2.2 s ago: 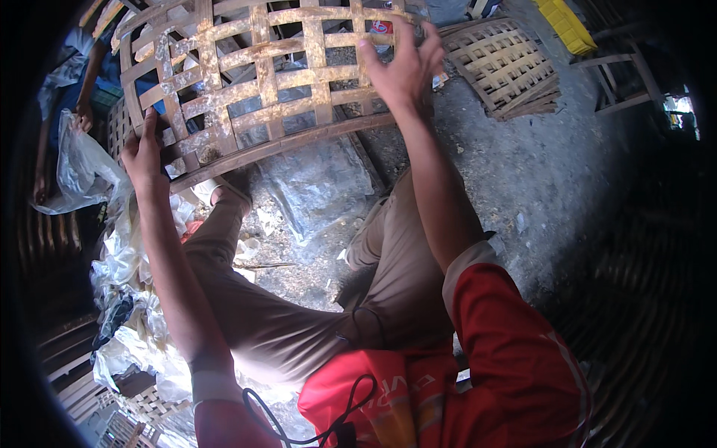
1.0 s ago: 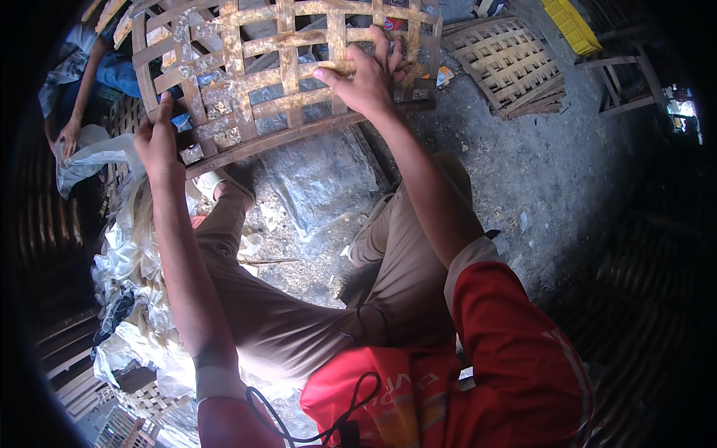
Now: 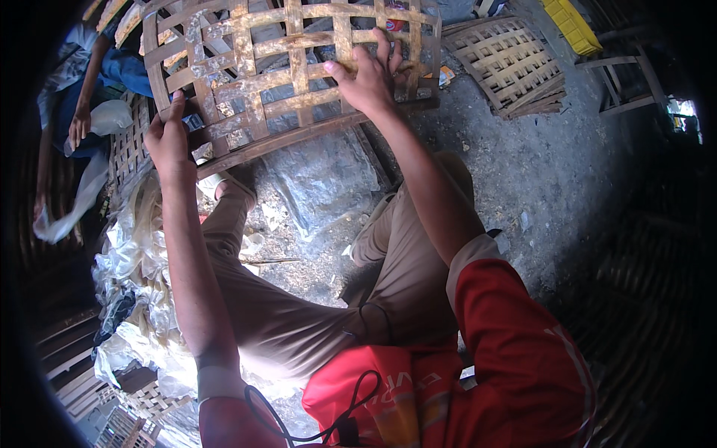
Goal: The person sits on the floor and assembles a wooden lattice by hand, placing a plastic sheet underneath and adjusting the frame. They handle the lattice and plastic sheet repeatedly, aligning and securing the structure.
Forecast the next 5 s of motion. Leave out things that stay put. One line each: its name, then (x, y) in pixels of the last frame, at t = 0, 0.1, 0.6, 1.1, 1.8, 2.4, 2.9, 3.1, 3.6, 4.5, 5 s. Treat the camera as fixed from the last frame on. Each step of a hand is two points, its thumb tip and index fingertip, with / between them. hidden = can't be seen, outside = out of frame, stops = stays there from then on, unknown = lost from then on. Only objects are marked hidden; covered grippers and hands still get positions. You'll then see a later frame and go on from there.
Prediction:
stained brown woven lattice panel: (288, 60) (286, 58) (286, 55) (280, 57) (281, 58) (283, 63) (299, 59) (301, 59) (312, 62) (328, 58) (322, 57)
left hand: (180, 95)/(183, 104) (176, 96)/(179, 105) (171, 97)/(174, 109) (163, 101)/(169, 113) (163, 101)/(165, 113) (169, 101)/(172, 113) (184, 91)/(190, 103) (188, 91)/(193, 102) (197, 86)/(202, 98) (215, 88)/(219, 93) (204, 93)/(212, 103)
right hand: (326, 68)/(352, 54) (333, 63)/(349, 54) (348, 59)/(360, 52) (349, 66)/(364, 50) (361, 60)/(365, 55) (334, 59)/(354, 59) (356, 45)/(362, 59) (351, 48)/(362, 66) (366, 42)/(366, 61) (394, 43)/(387, 57) (395, 42)/(391, 48)

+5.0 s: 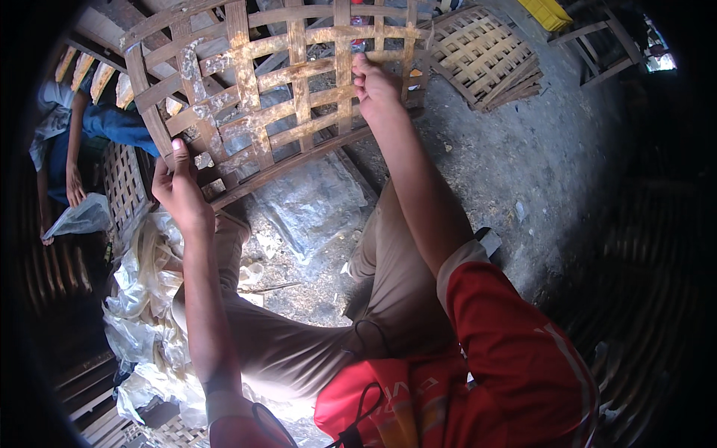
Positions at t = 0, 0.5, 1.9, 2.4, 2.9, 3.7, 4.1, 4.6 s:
stained brown woven lattice panel: (287, 85) (287, 80) (257, 78) (263, 78) (243, 87) (240, 86) (235, 88) (227, 98)
left hand: (177, 140)/(187, 148) (179, 141)/(186, 144) (149, 166)/(154, 163) (155, 168)/(159, 171) (145, 166)/(151, 167) (138, 171)/(145, 178) (134, 174)/(143, 179) (136, 178)/(146, 179)
right hand: (359, 56)/(356, 63) (373, 53)/(366, 57) (351, 49)/(332, 64) (356, 61)/(340, 62) (340, 55)/(334, 55) (339, 56)/(332, 64) (341, 56)/(334, 71) (310, 74)/(321, 61)

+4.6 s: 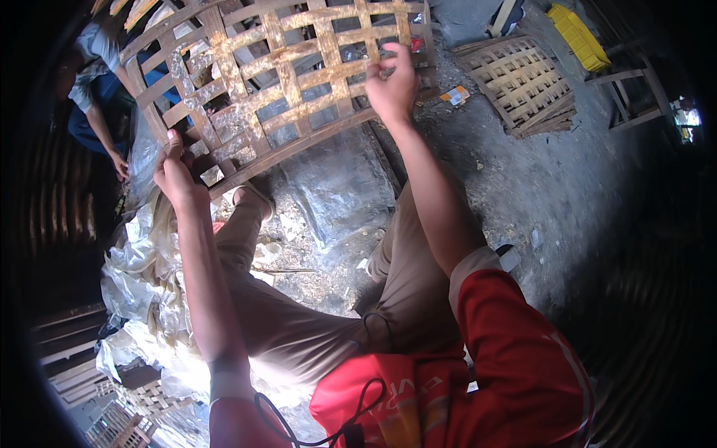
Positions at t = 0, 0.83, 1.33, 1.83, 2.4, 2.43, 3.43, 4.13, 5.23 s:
stained brown woven lattice panel: (280, 73) (276, 70) (276, 71) (256, 96) (284, 149) (286, 148) (318, 147) stops
translucent plastic sheet: hidden hidden hidden hidden hidden hidden hidden (225, 363) (256, 421)
left hand: (173, 133)/(182, 136) (169, 134)/(179, 137) (175, 132)/(184, 135) (144, 142)/(150, 146) (225, 94)/(219, 103) (231, 92)/(226, 100) (219, 261)/(210, 245) (237, 325)/(225, 319) outside
right hand: (367, 65)/(379, 56) (333, 80)/(348, 78) (312, 97)/(345, 77) (378, 56)/(378, 62) (400, 50)/(407, 60) (400, 52)/(408, 60) (394, 68)/(406, 66) (368, 75)/(382, 65) (324, 93)/(337, 79)

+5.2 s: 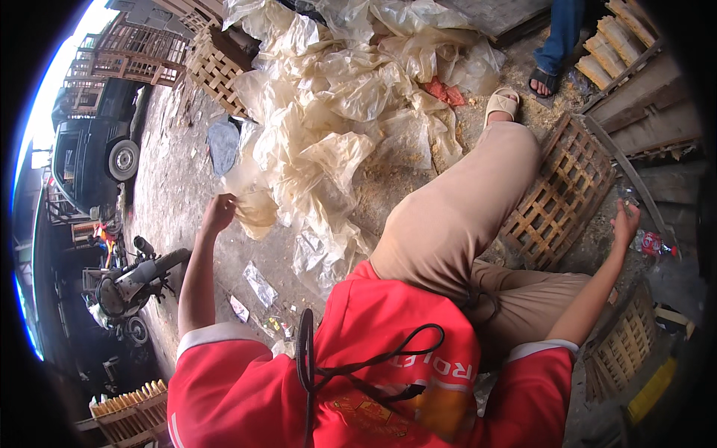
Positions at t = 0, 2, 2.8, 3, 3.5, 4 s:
translucent plastic sheet: (263, 185) (297, 132) (308, 146) (298, 150) (285, 133) (300, 133)
left hand: (230, 202)/(231, 201) (187, 134)/(202, 131) (198, 124)/(207, 121) (193, 125)/(201, 118) (186, 138)/(190, 102) (195, 118)/(200, 99)
right hand: (620, 199)/(628, 204) (345, 132)/(341, 96) (365, 153)/(367, 149) (366, 171)/(374, 156) (348, 154)/(362, 114) (363, 118)/(358, 121)

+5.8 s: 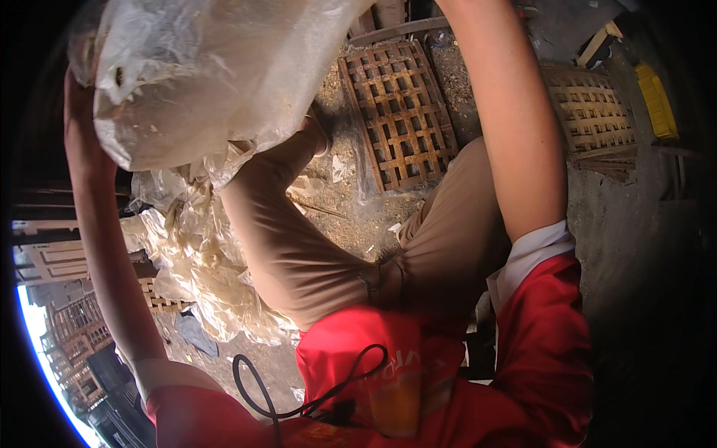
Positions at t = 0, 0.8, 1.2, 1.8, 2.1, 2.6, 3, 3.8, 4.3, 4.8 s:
translucent plastic sheet: (218, 73) (394, 141) (386, 126) (385, 122) (387, 118) (390, 108) stops
pale tan woven lattice panel: (588, 112) (588, 112) (588, 112) (588, 112) (588, 112) (588, 112) (588, 112) (607, 126) (557, 180) (561, 225)
left hand: (93, 77)/(95, 47) (340, 98)/(339, 108) (342, 103)/(333, 101) (333, 96)/(330, 98) (335, 109)/(318, 104) (332, 137)/(335, 125) (314, 152)/(320, 137) (354, 130)/(358, 114) (331, 138)/(337, 121) (333, 143)/(339, 128)

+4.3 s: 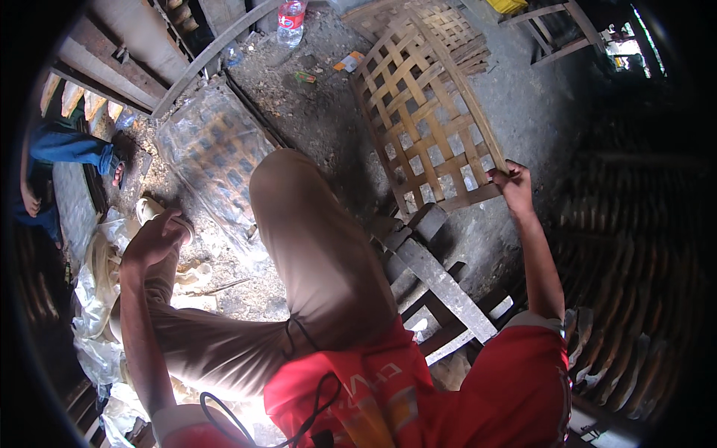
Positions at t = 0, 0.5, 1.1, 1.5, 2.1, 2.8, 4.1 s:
pale tan woven lattice panel: (426, 118) (454, 153) (465, 154) (453, 163) (449, 156) (454, 159) (449, 147)
right hand: (495, 174)/(493, 173) (507, 219)/(511, 213) (510, 185)/(514, 183) (488, 174)/(492, 171) (482, 168)/(485, 166) (486, 162)/(493, 155) (477, 155)/(483, 149)

